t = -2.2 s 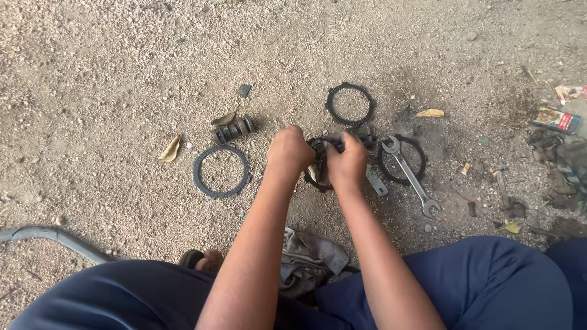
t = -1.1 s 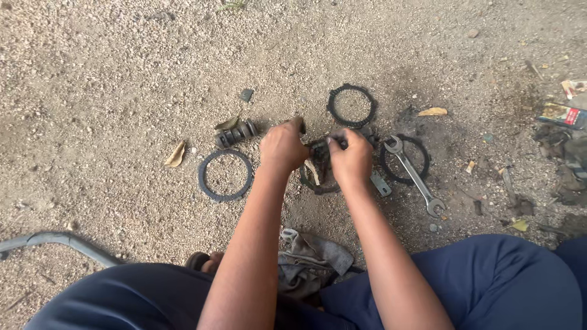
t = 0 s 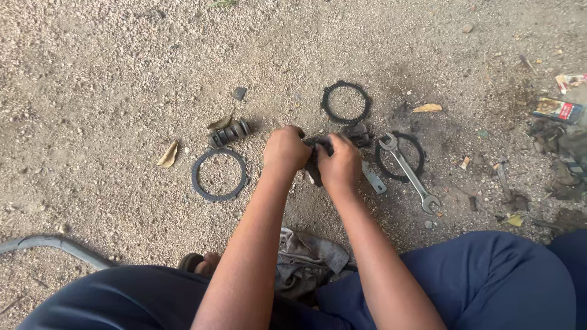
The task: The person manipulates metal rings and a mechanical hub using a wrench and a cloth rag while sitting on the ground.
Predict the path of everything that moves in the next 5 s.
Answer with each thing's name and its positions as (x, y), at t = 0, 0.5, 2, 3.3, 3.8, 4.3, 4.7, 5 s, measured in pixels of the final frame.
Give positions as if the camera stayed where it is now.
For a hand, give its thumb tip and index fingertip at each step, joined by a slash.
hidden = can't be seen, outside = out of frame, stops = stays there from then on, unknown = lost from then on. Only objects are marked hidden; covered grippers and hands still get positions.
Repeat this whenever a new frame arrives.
small dark piece of sandpaper: (325, 145) (322, 142) (344, 132) (333, 137) (339, 135) (337, 140) (342, 136) (347, 132)
left hand: (306, 147)/(302, 135) (310, 151)/(308, 144) (302, 142)/(300, 133) (319, 154)/(314, 136) (317, 156)/(316, 136) (319, 153)/(314, 136) (310, 160)/(298, 152) (311, 175)/(301, 162)
right hand: (320, 146)/(325, 141) (316, 143)/(321, 137) (334, 132)/(338, 128) (325, 145)/(325, 142) (331, 133)/(334, 130) (328, 142)/(330, 138) (334, 135)/(336, 132) (338, 130)/(340, 126)

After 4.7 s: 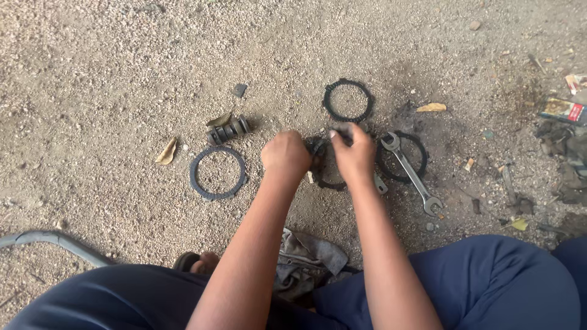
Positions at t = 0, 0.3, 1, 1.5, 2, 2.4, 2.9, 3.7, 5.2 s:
dark toothed clutch ring with shiny patch: (330, 165) (330, 165) (321, 156) (312, 178) (313, 178) (313, 178) (320, 179) (317, 175) (319, 158)
small dark piece of sandpaper: (342, 136) (347, 131) (333, 137) (349, 134) (354, 136) (355, 137) (375, 145) (352, 141) (330, 139)
left hand: (308, 159)/(297, 151) (309, 174)/(300, 161) (303, 149)/(296, 132) (293, 151)/(291, 134) (289, 157)/(288, 159) (298, 162)/(288, 149) (293, 140)/(281, 146) (302, 165)/(298, 163) (306, 150)/(311, 132)
right hand: (334, 134)/(336, 131) (337, 129)/(340, 125) (328, 143)/(328, 134) (338, 132)/(341, 128) (346, 138)/(347, 135) (343, 136)/(346, 134) (362, 143)/(360, 141) (348, 150)/(350, 147) (324, 141)/(327, 136)

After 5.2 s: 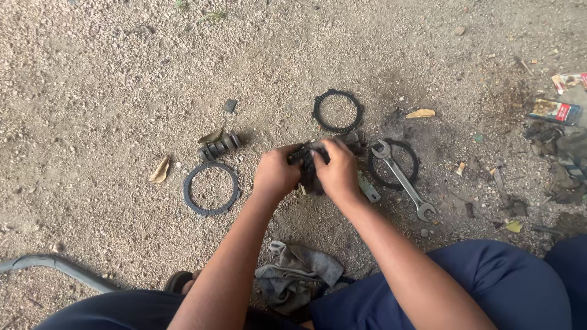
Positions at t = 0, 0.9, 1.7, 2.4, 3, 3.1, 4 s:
small dark piece of sandpaper: (320, 151) (312, 152) (320, 146) (320, 151) (332, 149) (329, 149) (319, 150)

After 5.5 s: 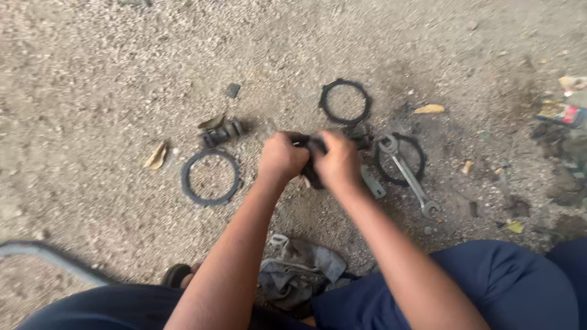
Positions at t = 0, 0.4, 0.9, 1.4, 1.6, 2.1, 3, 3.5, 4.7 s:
small dark piece of sandpaper: (317, 145) (332, 136) (320, 142) (316, 145) (328, 140) (330, 138) (328, 135) (334, 139) (324, 143)
right hand: (314, 142)/(319, 136) (323, 136)/(329, 128) (318, 138)/(322, 133) (315, 141)/(319, 136) (319, 140)/(325, 138) (320, 139)/(322, 135) (317, 136)/(325, 136) (324, 138)/(331, 141) (317, 141)/(325, 140)

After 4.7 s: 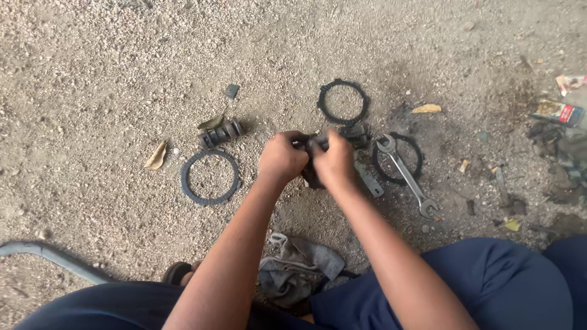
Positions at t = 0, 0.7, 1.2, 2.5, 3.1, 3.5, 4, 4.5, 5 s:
small dark piece of sandpaper: (321, 143) (336, 139) (327, 143) (323, 141) (327, 137) (328, 141) (316, 146) (328, 142) (326, 144)
left hand: (301, 152)/(305, 139) (300, 154)/(305, 138) (301, 155)/(304, 135) (297, 165)/(271, 134) (294, 149)/(286, 145) (299, 148)/(302, 131) (301, 150)/(306, 139) (299, 153)/(302, 141) (299, 168)/(304, 135)
right hand: (314, 141)/(322, 141) (323, 139)/(328, 134) (318, 143)/(326, 132) (312, 136)/(324, 126) (318, 136)/(322, 134) (320, 140)/(324, 130) (313, 144)/(317, 140) stops

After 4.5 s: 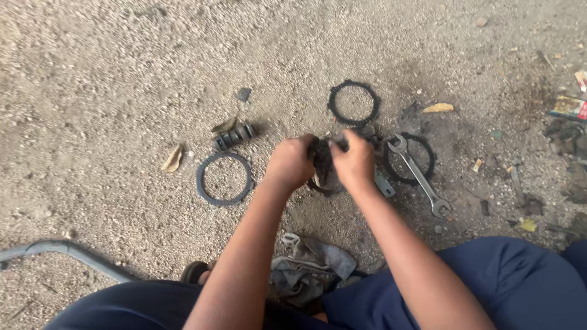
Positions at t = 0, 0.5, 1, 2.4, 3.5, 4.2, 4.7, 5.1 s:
small dark piece of sandpaper: (339, 144) (337, 146) (328, 150) (323, 152) (332, 147) (329, 150) (337, 145) (330, 149)
left hand: (310, 155)/(314, 143) (311, 170)/(316, 137) (313, 165)/(322, 139) (315, 161)/(317, 145) (313, 162)/(308, 142) (315, 160)/(313, 146) stops

